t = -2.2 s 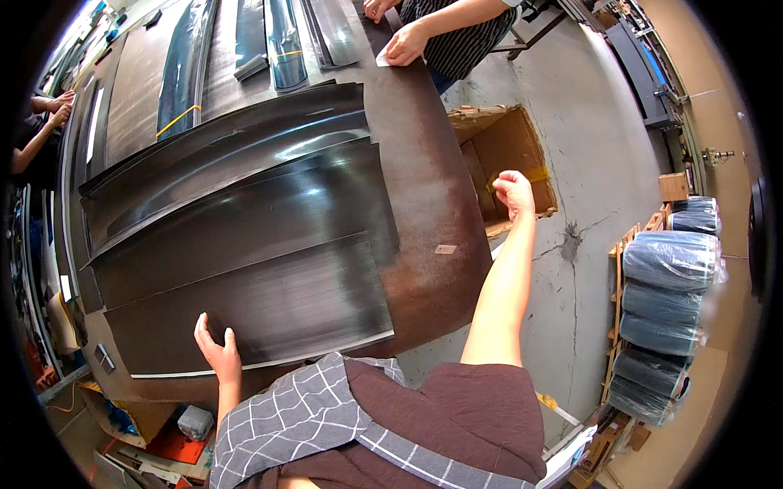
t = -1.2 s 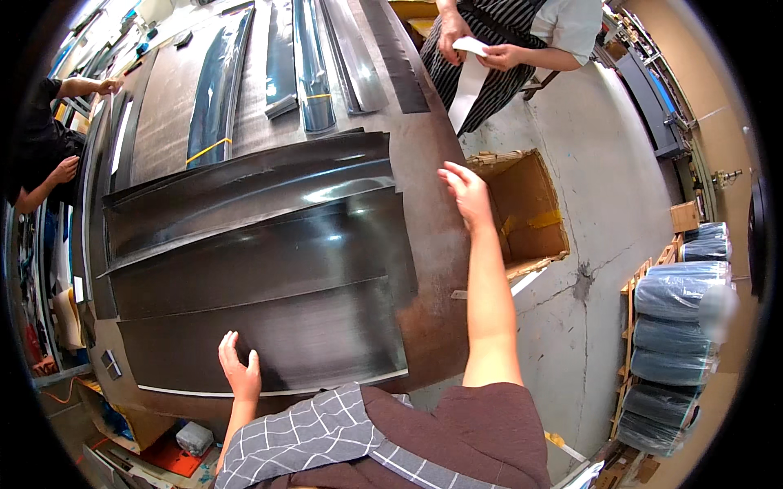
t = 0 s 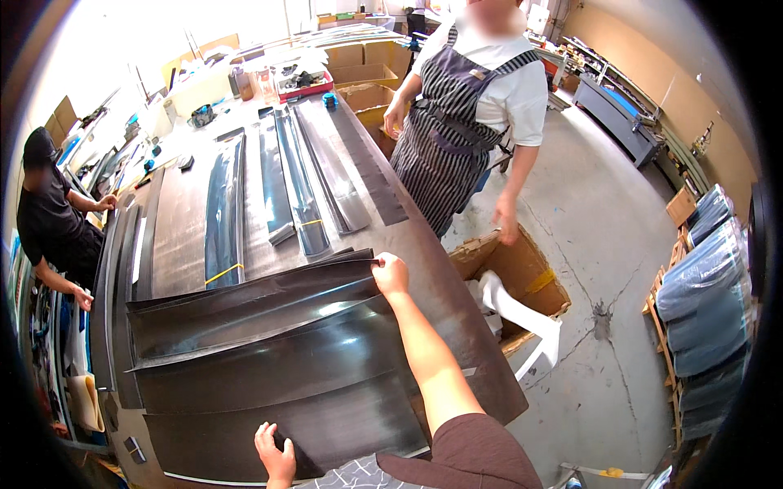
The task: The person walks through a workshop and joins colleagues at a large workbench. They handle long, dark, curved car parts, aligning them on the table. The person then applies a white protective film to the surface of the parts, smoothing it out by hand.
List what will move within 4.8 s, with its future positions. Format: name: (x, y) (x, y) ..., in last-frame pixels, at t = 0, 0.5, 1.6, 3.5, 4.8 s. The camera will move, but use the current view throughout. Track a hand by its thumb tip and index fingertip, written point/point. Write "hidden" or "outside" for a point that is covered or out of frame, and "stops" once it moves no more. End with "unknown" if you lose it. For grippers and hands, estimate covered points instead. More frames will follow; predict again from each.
long black strip with white backing: (251, 276) (220, 297) (302, 431) (234, 447) (249, 443)
left hand: (287, 444)/(273, 429) (280, 416)/(272, 405) (187, 439)/(196, 418) (234, 469)/(205, 464) (207, 460)/(195, 456)
right hand: (371, 264)/(373, 260) (338, 277)/(333, 267) (468, 404)/(482, 364) (270, 427)/(273, 423) (277, 422)/(277, 414)

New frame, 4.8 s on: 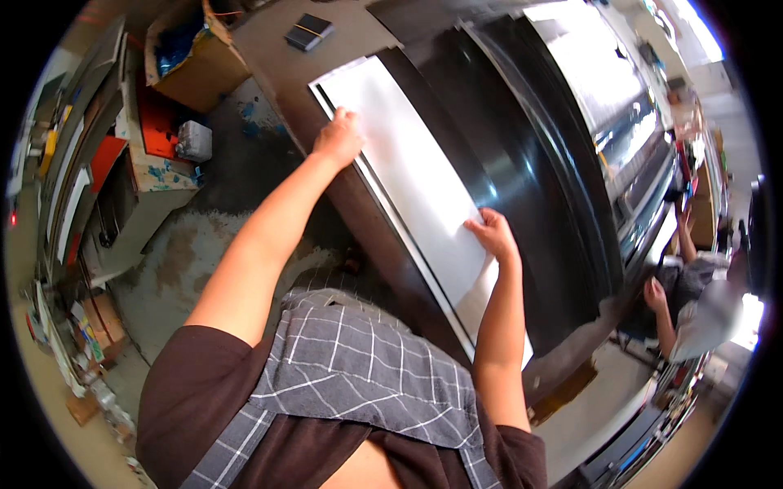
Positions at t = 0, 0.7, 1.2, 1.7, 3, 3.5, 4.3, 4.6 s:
long black strip with white backing: (422, 196) (418, 202) (418, 196) (426, 214) (446, 250) (438, 238) (424, 225) (438, 238)
left hand: (359, 139)/(353, 120) (331, 129)/(336, 113) (327, 125)/(332, 109) (374, 165)/(365, 127) (435, 236)/(450, 203) (376, 146)/(370, 107) unknown
right hand: (465, 227)/(471, 223) (493, 276)/(502, 283) (490, 273)/(494, 277) (489, 276)/(497, 279) (482, 312)/(514, 319) (509, 357)/(521, 363) (495, 358)/(495, 358) (494, 358)/(496, 358)

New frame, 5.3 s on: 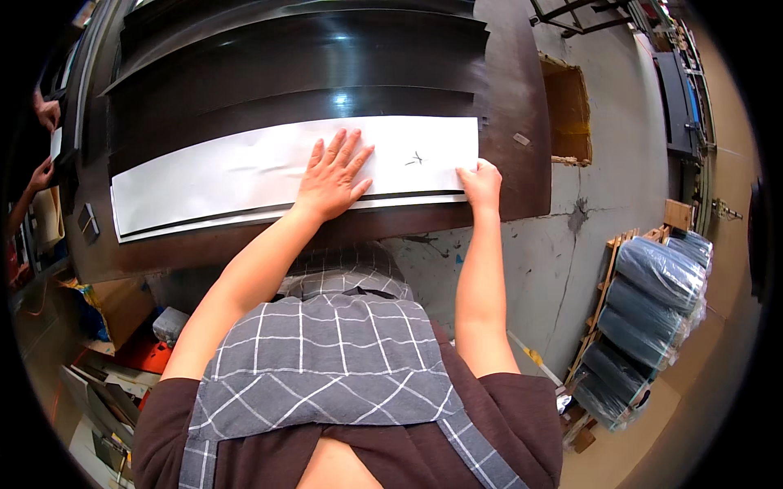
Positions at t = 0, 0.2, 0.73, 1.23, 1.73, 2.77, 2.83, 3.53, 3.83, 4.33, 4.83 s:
long black strip with white backing: (297, 165) (294, 165) (290, 174) (284, 180) (293, 187) (277, 182) (277, 182) (277, 182) hidden hidden hidden
wide glossy black sheet: (292, 108) (292, 108) (292, 108) (292, 108) (288, 137) (280, 124) (280, 124) hidden hidden hidden hidden
wide glossy black sheet: (291, 55) (291, 55) (291, 55) (291, 55) (291, 55) (304, 81) (287, 87) (272, 112) (293, 159) (282, 179) (282, 179)
left hand: (367, 180)/(370, 145) (366, 185)/(367, 146) (214, 168)/(178, 161) (141, 187)/(116, 198) (129, 204)/(113, 203) (281, 166)/(260, 142) (289, 158)/(268, 135) (145, 189)/(150, 168) (166, 214)/(161, 219) (215, 185)/(198, 172) (238, 176)/(223, 158)
right hand: (459, 168)/(470, 167) (422, 171)/(461, 150) (430, 160)/(466, 136) (464, 155)/(496, 149) (455, 168)/(474, 159) (464, 57)/(462, 54) (485, 54)/(483, 53) (562, 98)/(563, 100) (466, 103)/(478, 108) (477, 2)/outside (468, 4)/outside

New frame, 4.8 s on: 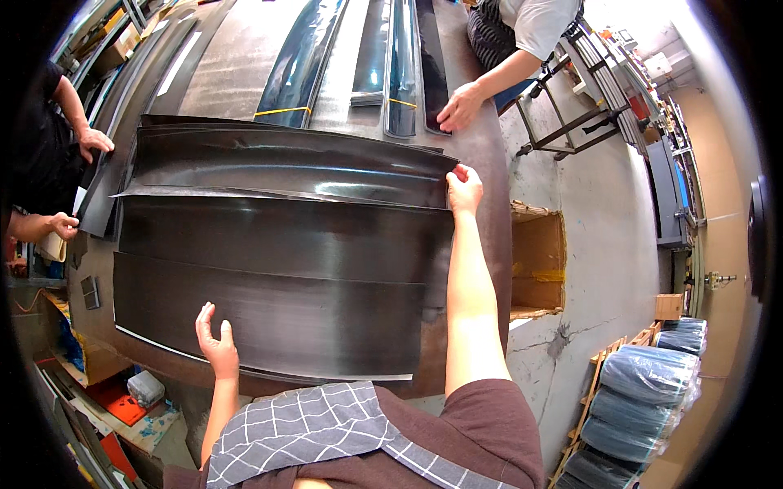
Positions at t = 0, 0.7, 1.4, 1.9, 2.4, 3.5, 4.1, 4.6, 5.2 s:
long black strip with white backing: (297, 141) (263, 178) (244, 297) (219, 310) (220, 313) (227, 314) (231, 318) (233, 318) (240, 317)
left hand: (223, 326)/(212, 308) (238, 280)/(247, 264) (186, 306)/(185, 290) (179, 331)/(167, 325) (189, 328)/(159, 314) (172, 321)/(156, 308) stops
right hand: (450, 172)/(458, 166) (462, 259)/(458, 243) (427, 319)/(441, 292) (320, 306)/(322, 300) (308, 305)/(306, 296) (305, 302)/(305, 293) (303, 297)/(305, 292) (354, 304)/(361, 295) (355, 297)/(365, 293)

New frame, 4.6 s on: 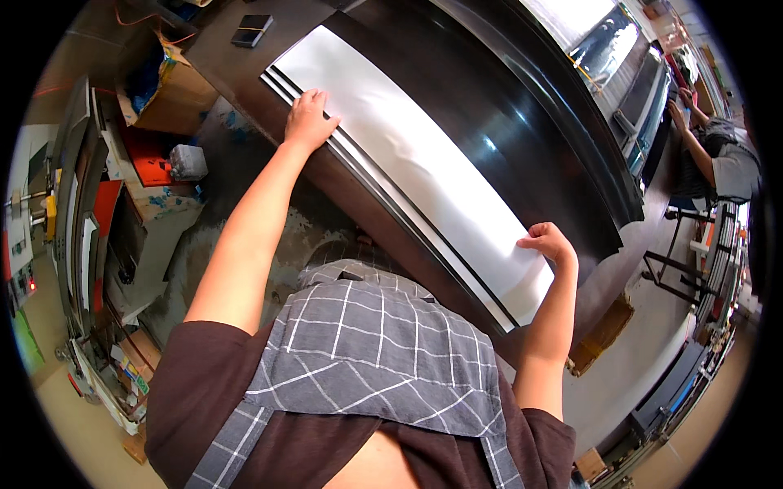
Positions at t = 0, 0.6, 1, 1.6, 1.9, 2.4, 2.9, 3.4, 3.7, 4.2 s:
long black strip with white backing: (414, 165) (414, 168) (413, 167) (405, 164) (421, 178) (423, 179) (420, 171) (421, 178) stops
left hand: (336, 117)/(324, 94) (333, 117)/(321, 91) (389, 152)/(392, 124) (349, 99)/(329, 72) (344, 98)/(321, 70) unknown
right hand: (518, 243)/(525, 242) (520, 239)/(526, 242) (519, 238)/(525, 241) (522, 242)/(526, 241) (566, 301)/(565, 302) (527, 310)/(523, 317) (515, 312)/(514, 319) (515, 310)/(512, 319) (517, 314)/(526, 323) (511, 284)/(545, 287)

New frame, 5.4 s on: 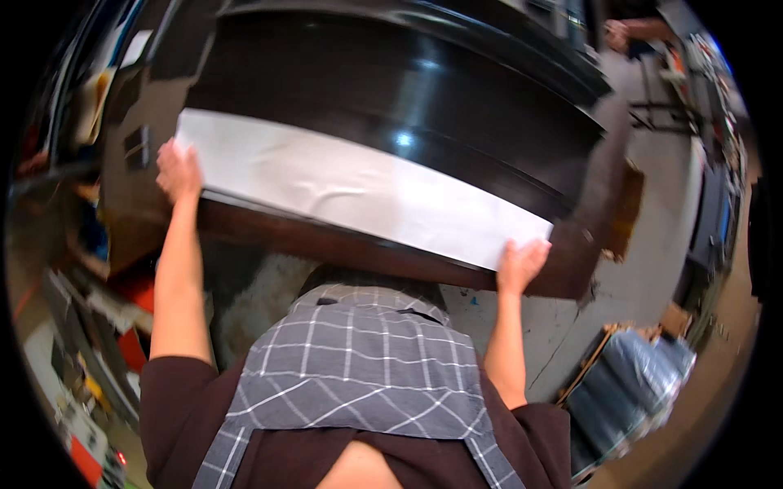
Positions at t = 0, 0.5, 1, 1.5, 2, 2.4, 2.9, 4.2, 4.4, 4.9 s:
wide glossy black sheet: (373, 137) (338, 135) (338, 135) (338, 135) hidden hidden hidden hidden hidden hidden
long black strip with white backing: (357, 188) (323, 183) (323, 183) (323, 183) (323, 183) hidden hidden hidden hidden hidden
wide glossy black sheet: (391, 79) (391, 79) (339, 96) (377, 101) (356, 158) (347, 164) (342, 174) stops
long black strip with white backing: hidden hidden hidden hidden hidden hidden outside (309, 164) (315, 160) (301, 162)
left hand: (191, 148)/(170, 140) (313, 149)/(301, 116) (313, 180)/(276, 154) (305, 173)/(266, 155) (222, 119)/(236, 106) (216, 180)/(200, 179) (302, 181)/(281, 154) (246, 165)/(247, 158) (248, 176)/(231, 171) (251, 176)/(217, 163)
right hand: (509, 243)/(540, 238) (555, 158)/(559, 155) (547, 126)/(551, 119) (580, 141)/(581, 140) (612, 234)/(608, 233) (525, 169)/(534, 172) (521, 57)/(527, 45) (429, 185)/(436, 179) (439, 173)/(442, 167) (422, 168)/(416, 154)

